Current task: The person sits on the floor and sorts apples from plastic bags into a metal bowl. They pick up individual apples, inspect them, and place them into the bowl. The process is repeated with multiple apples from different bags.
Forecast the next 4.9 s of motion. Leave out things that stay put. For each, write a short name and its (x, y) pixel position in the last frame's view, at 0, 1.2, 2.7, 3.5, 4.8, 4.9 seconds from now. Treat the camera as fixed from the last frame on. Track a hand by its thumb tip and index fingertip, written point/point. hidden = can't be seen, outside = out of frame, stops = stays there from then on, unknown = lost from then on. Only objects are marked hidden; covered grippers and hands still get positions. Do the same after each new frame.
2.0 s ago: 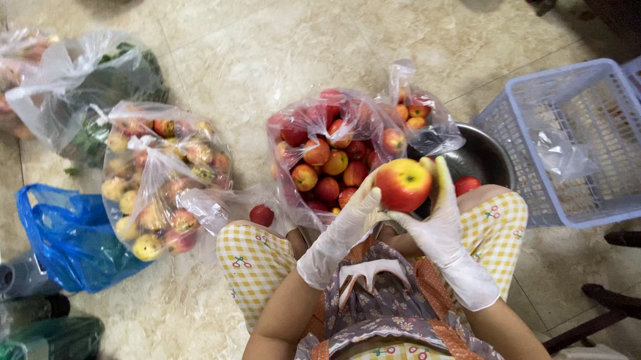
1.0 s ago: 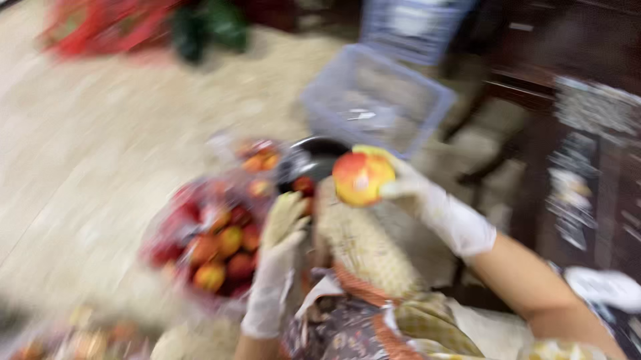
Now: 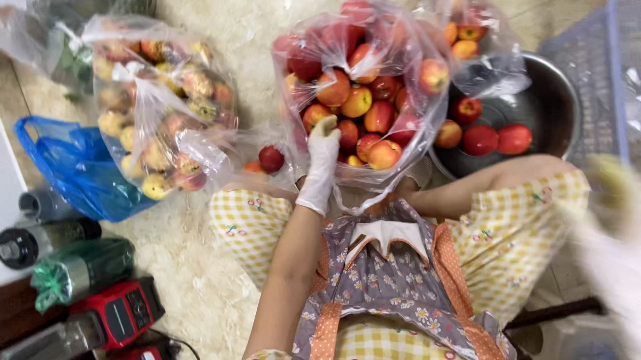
red and yellow apple: (385, 154) (384, 162) (423, 207) outside hidden hidden
left hand: (339, 129)/(336, 116) (347, 136)/(397, 139) (379, 167)/(436, 183) (403, 156)/(424, 179) (337, 144)/(341, 139) (334, 153)/(337, 148)
right hand: (550, 206)/(583, 168) (422, 197)/(438, 142) (420, 258)/(455, 166) outside unknown

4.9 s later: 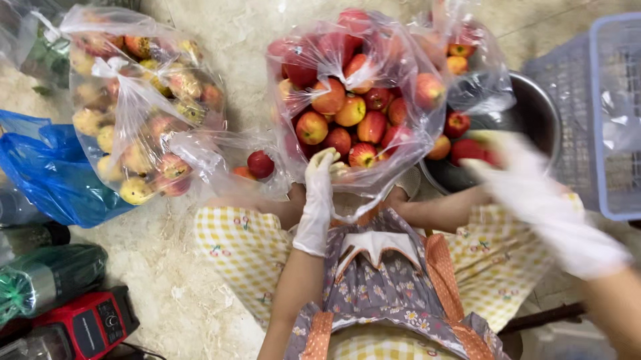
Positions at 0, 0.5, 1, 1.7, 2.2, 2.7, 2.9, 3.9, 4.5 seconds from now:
red and yellow apple: (363, 155) (363, 155) (363, 155) (356, 154) (384, 155) (411, 182) (385, 171) (241, 182) hidden
small clear plastic bag: (232, 165) (232, 165) (232, 165) (232, 165) (232, 165) (232, 165) (232, 165) (242, 172) (253, 180)
left hand: (331, 153)/(334, 148) (366, 178)/(354, 156) (364, 196)/(359, 189) (361, 179)/(351, 169) (385, 187)/(373, 126) (396, 200)/(403, 153) (372, 187)/(369, 147) (212, 191)/(211, 158) (234, 182)/(230, 165)
right hand: (476, 164)/(485, 139) (390, 154)/(407, 115) (366, 167)/(381, 146) (350, 148)/(365, 146) (450, 154)/(412, 156) (397, 213)/(440, 145) (377, 199)/(394, 146) (233, 184)/(236, 181) (314, 117)/(332, 87)

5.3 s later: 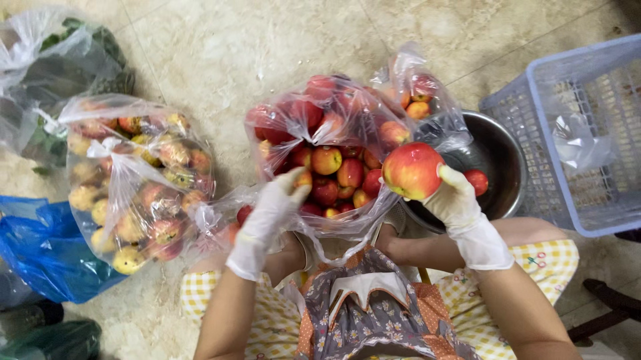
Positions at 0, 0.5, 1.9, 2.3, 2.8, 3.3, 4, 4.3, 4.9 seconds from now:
red apple with yellow patch: (413, 171) (439, 207) (433, 214) stops
orange-yellow apple with sticker: (301, 180) (301, 180) (306, 184) (338, 183) (409, 193) (440, 198) (410, 219) (408, 220) (363, 213)
left hand: (307, 188)/(301, 167) (423, 209)/(417, 174) (319, 201)/(298, 169) (323, 178)/(329, 171) (373, 190)/(404, 199) (417, 228)/(428, 216) (399, 236)/(402, 192) (403, 245)/(396, 191) (371, 243)/(351, 190)
right hand: (443, 168)/(413, 149) (445, 230)/(448, 175) (430, 205)/(446, 202) (395, 181)/(396, 155) (428, 209)/(410, 165) (481, 192)/(428, 173) (421, 241)/(420, 184) (418, 238)/(416, 184) (371, 220)/(364, 187)

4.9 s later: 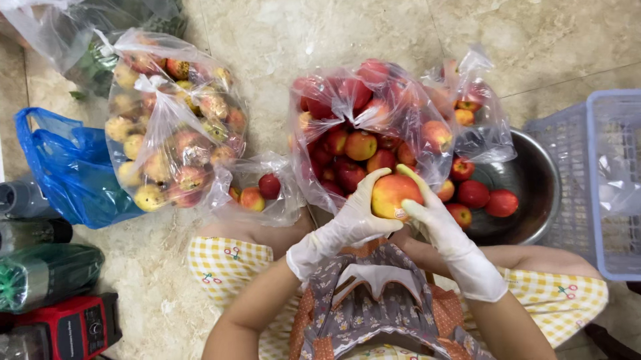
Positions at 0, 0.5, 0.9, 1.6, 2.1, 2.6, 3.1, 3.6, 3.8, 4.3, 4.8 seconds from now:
orange-yellow apple with sticker: (397, 197) (314, 186) (262, 200) (248, 179) stops
red and yellow apple with sticker: (361, 145) (361, 145) (361, 145) (357, 149) (367, 180) (404, 206) (399, 209) (417, 201) (428, 207) (457, 210) outside
left hand: (401, 225)/(389, 172) (258, 179)/(234, 153) (250, 204)/(248, 199) (247, 191)/(241, 177) (338, 197)/(343, 144) (406, 246)/(403, 188) (376, 179)/(403, 181) (384, 182)/(423, 214) (391, 188)/(417, 239) (413, 194)/(422, 226) (394, 177)/(403, 192)
right hand: (406, 203)/(404, 171) (319, 173)/(307, 178) (256, 191)/(259, 192) (364, 160)/(351, 135) (381, 208)/(369, 153) (436, 211)/(411, 179) (432, 218)/(417, 192) (419, 241)/(434, 174) (438, 222)/(437, 178) (489, 205)/(458, 192) outside

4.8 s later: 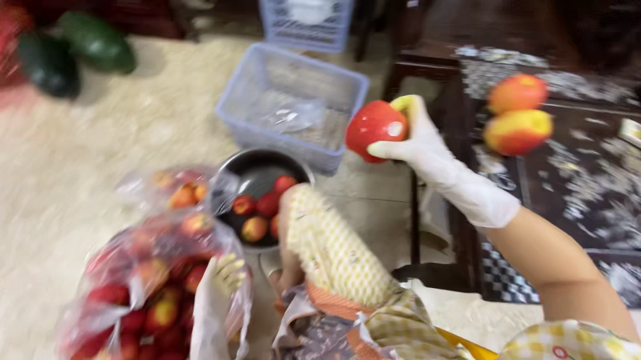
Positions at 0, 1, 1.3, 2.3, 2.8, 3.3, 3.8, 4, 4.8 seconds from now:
dark red apple: hidden hidden hidden hidden hidden (204, 259) (176, 324) (229, 327) (317, 339)
left hand: (214, 259)/(233, 256) (196, 266)/(190, 261) (174, 295)/(172, 289) (241, 293)/(207, 286) (228, 293)/(199, 292) (219, 285)/(197, 267) (207, 331)/(185, 272) (229, 333)/(226, 270) (285, 319)/(291, 259)

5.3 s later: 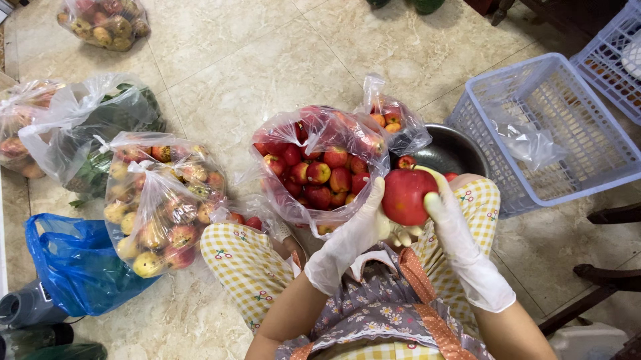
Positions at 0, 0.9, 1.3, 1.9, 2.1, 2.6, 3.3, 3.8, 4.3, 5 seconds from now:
dark red apple: (410, 196) (381, 180) (294, 170) (413, 154) (425, 191) (437, 213) (438, 202) stops
red apple with sticker: (357, 187) (357, 187) (357, 187) (357, 187) (357, 187) (357, 187) (350, 189) (332, 172) (350, 178) (345, 185)
left hand: (370, 179)/(421, 202) (327, 178)/(332, 183) (223, 178)/(211, 175) (267, 187)/(263, 181) (297, 189)/(293, 181) (315, 206)/(312, 199) (317, 202)/(314, 194) (324, 188)/(322, 156) (347, 208)/(338, 165) (344, 207)/(335, 160)
right hand: (426, 197)/(412, 178) (409, 164)/(375, 173) (309, 151)/(294, 161) (409, 147)/(416, 152) (411, 188)/(434, 185) (430, 223)/(446, 202) (344, 203)/(355, 177) (327, 195)/(343, 152) (341, 201)/(360, 157) (344, 212)/(362, 164)

